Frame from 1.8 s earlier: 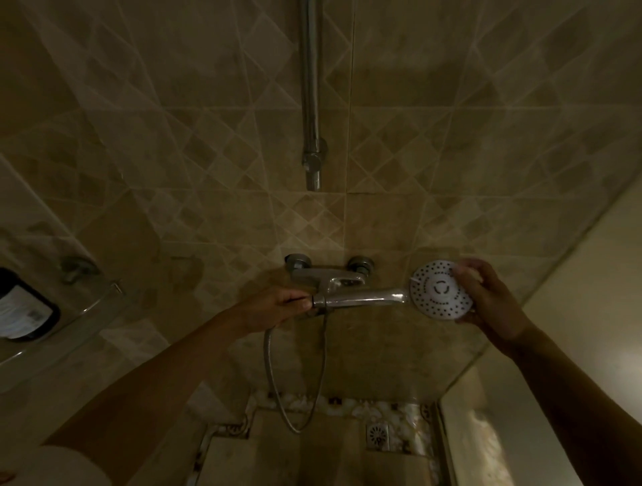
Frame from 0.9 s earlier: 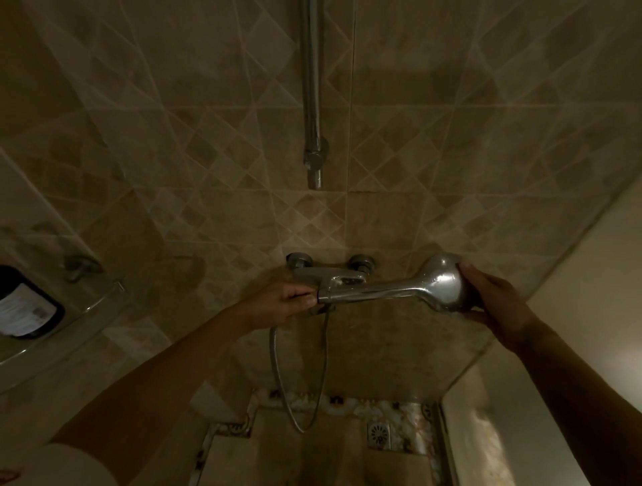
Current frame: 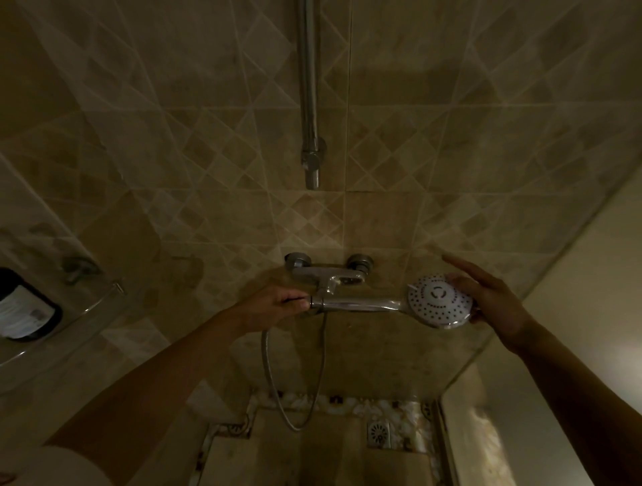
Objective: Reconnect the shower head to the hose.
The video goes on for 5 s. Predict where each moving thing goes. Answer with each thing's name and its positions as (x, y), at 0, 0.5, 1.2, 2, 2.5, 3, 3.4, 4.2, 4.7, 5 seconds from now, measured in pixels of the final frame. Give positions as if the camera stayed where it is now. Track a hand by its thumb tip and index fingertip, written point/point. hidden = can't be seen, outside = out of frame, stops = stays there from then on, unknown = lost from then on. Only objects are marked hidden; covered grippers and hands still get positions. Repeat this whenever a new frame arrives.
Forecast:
chrome handheld shower head: (409, 305) (411, 304) (408, 280) (412, 300) (416, 291) (409, 281) (412, 275) (414, 251) (415, 198) (452, 204)
flexible metal shower hose: (296, 429) (297, 430) (304, 426) (297, 428) (300, 429) (297, 430) (296, 432) (294, 427) (337, 387) (370, 396)
left hand: (307, 302)/(317, 300) (306, 304)/(318, 303) (310, 297)/(324, 295) (311, 303)/(322, 295) (314, 303)/(326, 297) (310, 297)/(319, 291) (315, 293)/(310, 304) (328, 294)/(332, 296) (364, 292)/(364, 277) (408, 305)/(394, 283)
right hand: (450, 274)/(441, 262) (460, 302)/(442, 282) (466, 292)/(440, 268) (455, 269)/(439, 267) (458, 263)/(443, 280) (471, 299)/(445, 270) (471, 260)/(448, 269) (454, 237)/(441, 246) (394, 221)/(400, 198) (406, 221)/(423, 211)

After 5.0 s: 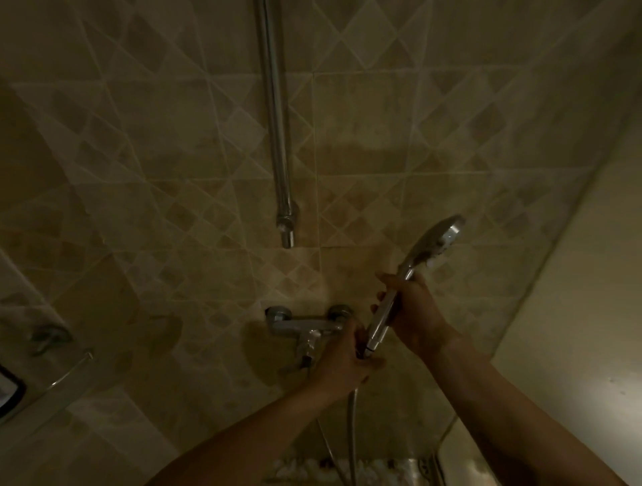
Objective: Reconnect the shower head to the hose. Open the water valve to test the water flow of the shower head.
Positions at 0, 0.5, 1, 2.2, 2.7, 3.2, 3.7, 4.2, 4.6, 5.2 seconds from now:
chrome handheld shower head: (415, 259) (450, 302) (456, 341) (527, 429) (542, 435) (543, 429) (541, 427) (533, 422) (586, 430) (595, 433)
flexible metal shower hose: (352, 461) outside outside outside outside outside outside outside outside outside
left hand: (384, 358)/(370, 336) (383, 381)/(360, 368) (307, 361)/(292, 368) (310, 361)/(300, 378) (312, 363)/(306, 379) (313, 364)/(305, 378) (313, 365)/(307, 378) (314, 363)/(308, 377) (314, 364)/(308, 376) (311, 365)/(311, 372)
right hand: (376, 276)/(390, 266) (442, 306)/(434, 310) (459, 330)/(440, 361) (541, 411)/(504, 447) (558, 416)/(517, 450) (557, 411)/(522, 447) (560, 405)/(529, 454) (545, 397)/(536, 459) (613, 413)/(565, 458) (631, 422)/(573, 462)

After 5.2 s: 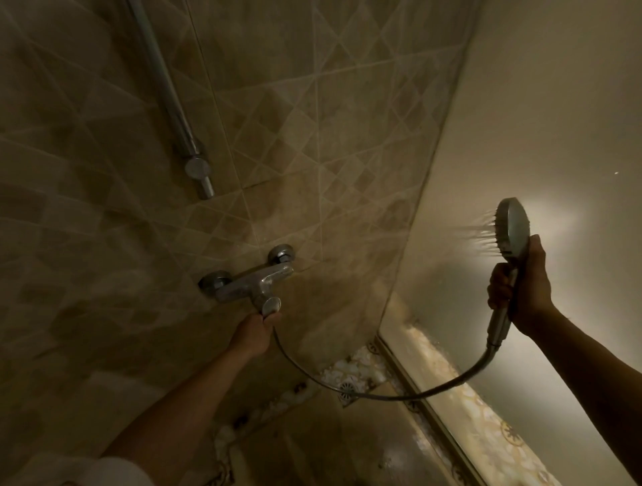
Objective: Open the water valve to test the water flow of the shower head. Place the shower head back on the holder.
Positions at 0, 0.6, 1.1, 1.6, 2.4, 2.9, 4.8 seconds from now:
chrome handheld shower head: (513, 257) (491, 252) (455, 252) (405, 220) (337, 119) outside hidden
flexible metal shower hose: (381, 398) (375, 405) (354, 404) (352, 413) (425, 315) (356, 233) outside
left hand: (273, 314)/(273, 320) (260, 331)/(268, 328) (267, 322)/(265, 329) (253, 296)/(252, 305) (324, 100)/(301, 105) outside unknown
right hand: (532, 238)/(504, 282) (505, 232)/(479, 275) (469, 231)/(445, 277) (416, 212)/(395, 230) (346, 110)/(335, 117) outside unknown

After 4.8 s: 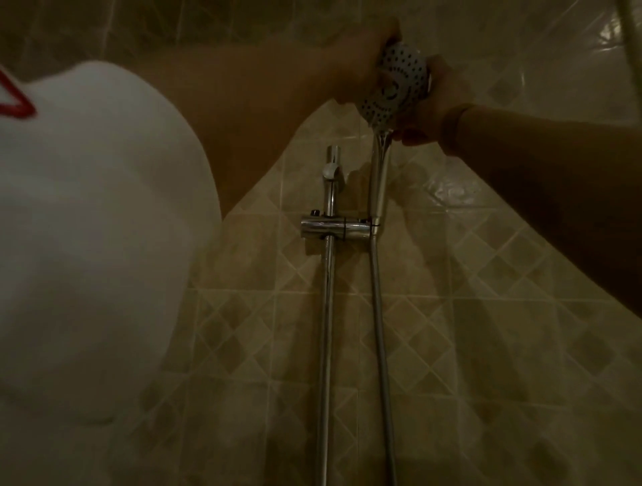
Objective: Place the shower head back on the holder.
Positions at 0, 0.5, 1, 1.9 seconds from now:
chrome handheld shower head: (384, 124) (381, 104) (383, 98) (372, 130)
flexible metal shower hose: (383, 371) (382, 366) (384, 343) (371, 348)
right hand: (417, 82)/(407, 84) (387, 99)/(405, 54) (387, 92)/(404, 48) (380, 126)/(395, 83)

